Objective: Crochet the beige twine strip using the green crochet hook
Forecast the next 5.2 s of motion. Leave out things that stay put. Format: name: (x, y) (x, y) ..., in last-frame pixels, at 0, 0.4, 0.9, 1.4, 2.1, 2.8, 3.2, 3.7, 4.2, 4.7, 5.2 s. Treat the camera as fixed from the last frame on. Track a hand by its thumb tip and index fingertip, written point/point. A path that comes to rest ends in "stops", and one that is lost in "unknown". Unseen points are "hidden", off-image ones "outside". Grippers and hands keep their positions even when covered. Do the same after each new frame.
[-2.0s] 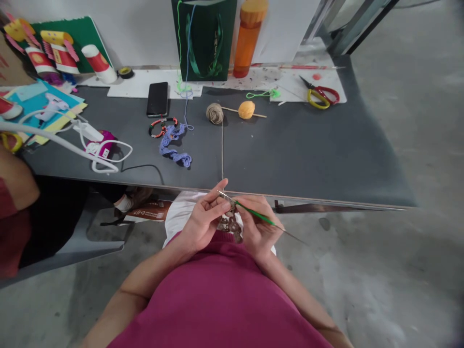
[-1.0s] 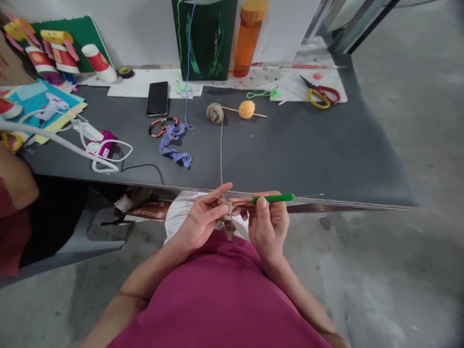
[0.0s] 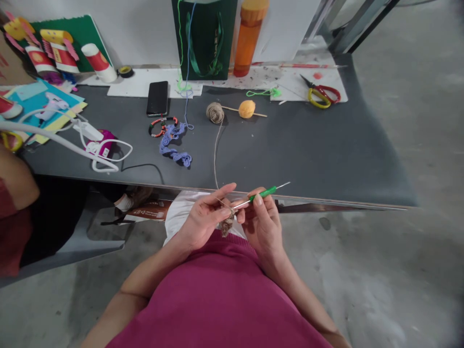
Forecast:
green crochet hook: (261, 194) (261, 201) (265, 206) (267, 196) (259, 210) (266, 218) (273, 205) (257, 212) (272, 206) (261, 201) (262, 207)
left hand: (233, 211)/(233, 187) (232, 208)/(227, 180) (233, 207)/(229, 180) (230, 210)/(235, 189) (236, 208)/(223, 173) (229, 204)/(219, 175) (228, 202)/(231, 184) (233, 206)/(228, 180) (231, 207)/(225, 176) (235, 210)/(233, 185) (232, 204)/(229, 181)
right hand: (253, 197)/(246, 198) (246, 201)/(241, 200) (247, 204)/(242, 201) (257, 197)/(249, 199) (242, 203)/(241, 200) (243, 210)/(236, 206) (252, 203)/(248, 198) (236, 206)/(233, 203) (252, 203)/(248, 200) (249, 199)/(243, 199) (243, 204)/(238, 200)

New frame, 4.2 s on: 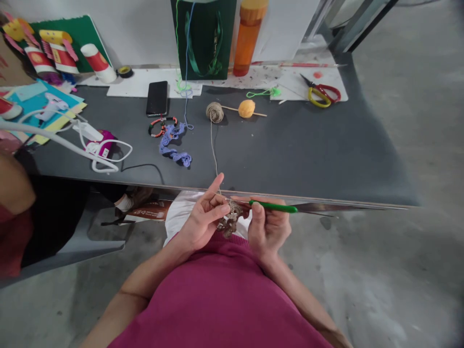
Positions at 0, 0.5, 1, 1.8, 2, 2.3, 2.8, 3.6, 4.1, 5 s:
green crochet hook: (272, 206) (261, 201) (263, 207) (254, 205) (257, 202) (260, 190) (251, 224) (254, 212) (274, 203) (252, 223)
left hand: (231, 207)/(225, 176) (235, 210)/(233, 185) (232, 204)/(229, 181) (233, 205)/(223, 176) (235, 205)/(226, 178) (230, 204)/(232, 184) (229, 203)/(227, 180) stops
right hand: (252, 203)/(248, 200) (249, 199)/(243, 198) (243, 203)/(238, 200) (237, 201)/(234, 199) (240, 197)/(239, 195) (250, 192)/(245, 193) (235, 209)/(228, 204) (236, 205)/(233, 201) (256, 201)/(251, 198) (235, 208)/(231, 204)

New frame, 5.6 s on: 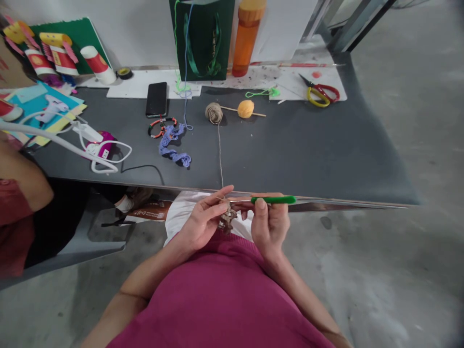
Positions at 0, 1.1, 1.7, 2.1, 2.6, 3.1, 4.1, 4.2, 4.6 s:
green crochet hook: (272, 200) (262, 191) (270, 206) (257, 203) (264, 206) (268, 194) (266, 210) (271, 207) (255, 196)
left hand: (229, 205)/(232, 189) (229, 206)/(231, 185) (227, 201)/(228, 184) (233, 205)/(229, 183) (230, 206)/(228, 182) (227, 208)/(232, 189) (229, 204)/(225, 181) (228, 204)/(227, 184) (234, 210)/(233, 187)
right hand: (257, 198)/(252, 199) (254, 194)/(248, 196) (248, 203)/(243, 199) (240, 201)/(235, 200) (245, 202)/(241, 200) (259, 196)/(251, 198) (246, 206)/(244, 202) (251, 204)/(248, 203) (246, 196)/(240, 198)

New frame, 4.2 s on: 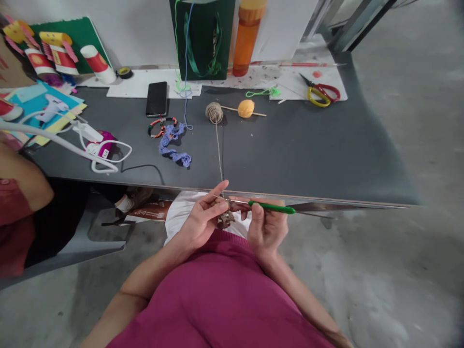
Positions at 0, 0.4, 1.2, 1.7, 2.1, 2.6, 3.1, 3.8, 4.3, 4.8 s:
green crochet hook: (271, 207) (255, 196) (258, 196) (266, 210) (269, 207) (259, 201) (266, 206) (258, 201) (263, 206) (256, 192)
right hand: (251, 204)/(248, 202) (246, 196)/(240, 198) (246, 197)/(243, 197) (245, 207)/(238, 203) (246, 204)/(243, 200) (241, 202)/(236, 200) (247, 202)/(241, 199) (244, 200)/(240, 199) (245, 203)/(240, 200) (249, 193)/(241, 196)

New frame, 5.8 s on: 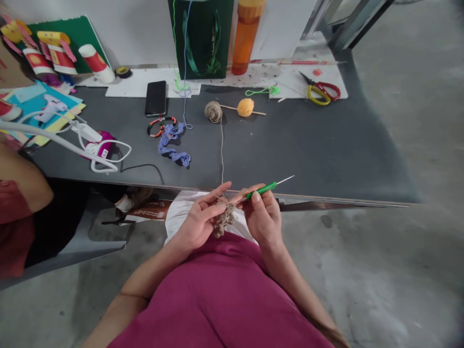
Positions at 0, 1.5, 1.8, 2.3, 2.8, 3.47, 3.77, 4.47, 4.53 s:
green crochet hook: (262, 189) (253, 219) (265, 205) (266, 193) (258, 204) (269, 202) (257, 191) (267, 192) (270, 195)
right hand: (252, 193)/(245, 195) (235, 207)/(232, 205) (247, 201)/(242, 198) (258, 193)/(250, 196) (240, 203)/(233, 201) (253, 200)/(248, 201) (248, 194)/(242, 197) (255, 195)/(248, 198) (255, 198)/(247, 200)

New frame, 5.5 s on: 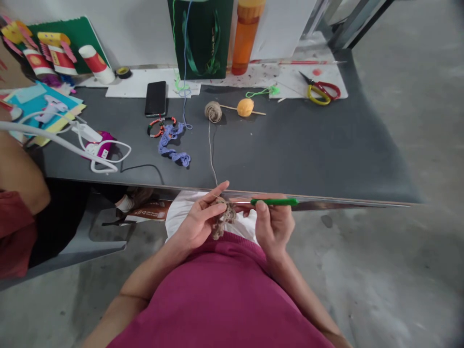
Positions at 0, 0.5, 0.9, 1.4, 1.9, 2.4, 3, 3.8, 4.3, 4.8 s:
green crochet hook: (273, 202) (252, 215) (264, 201) (257, 192) (252, 194) (254, 191) (261, 196) (267, 193) (254, 201) (263, 199)
beige crocheted twine strip: (223, 218) (227, 219) (227, 217) (223, 221) (231, 214) (236, 214) (237, 210) (238, 216) stops
left hand: (227, 206)/(228, 184) (231, 205)/(226, 181) (228, 206)/(228, 183) (231, 214)/(235, 193) (236, 207)/(229, 182) (231, 210)/(232, 187) (227, 204)/(226, 184) (227, 205)/(229, 184) (231, 205)/(227, 181) (228, 206)/(227, 180)
right hand: (254, 201)/(250, 199) (236, 207)/(231, 204) (248, 200)/(242, 198) (250, 193)/(244, 198) (240, 193)/(237, 195) (240, 193)/(239, 193) (243, 197)/(237, 200) (254, 193)/(248, 194) (237, 201)/(233, 198) (247, 197)/(243, 197)

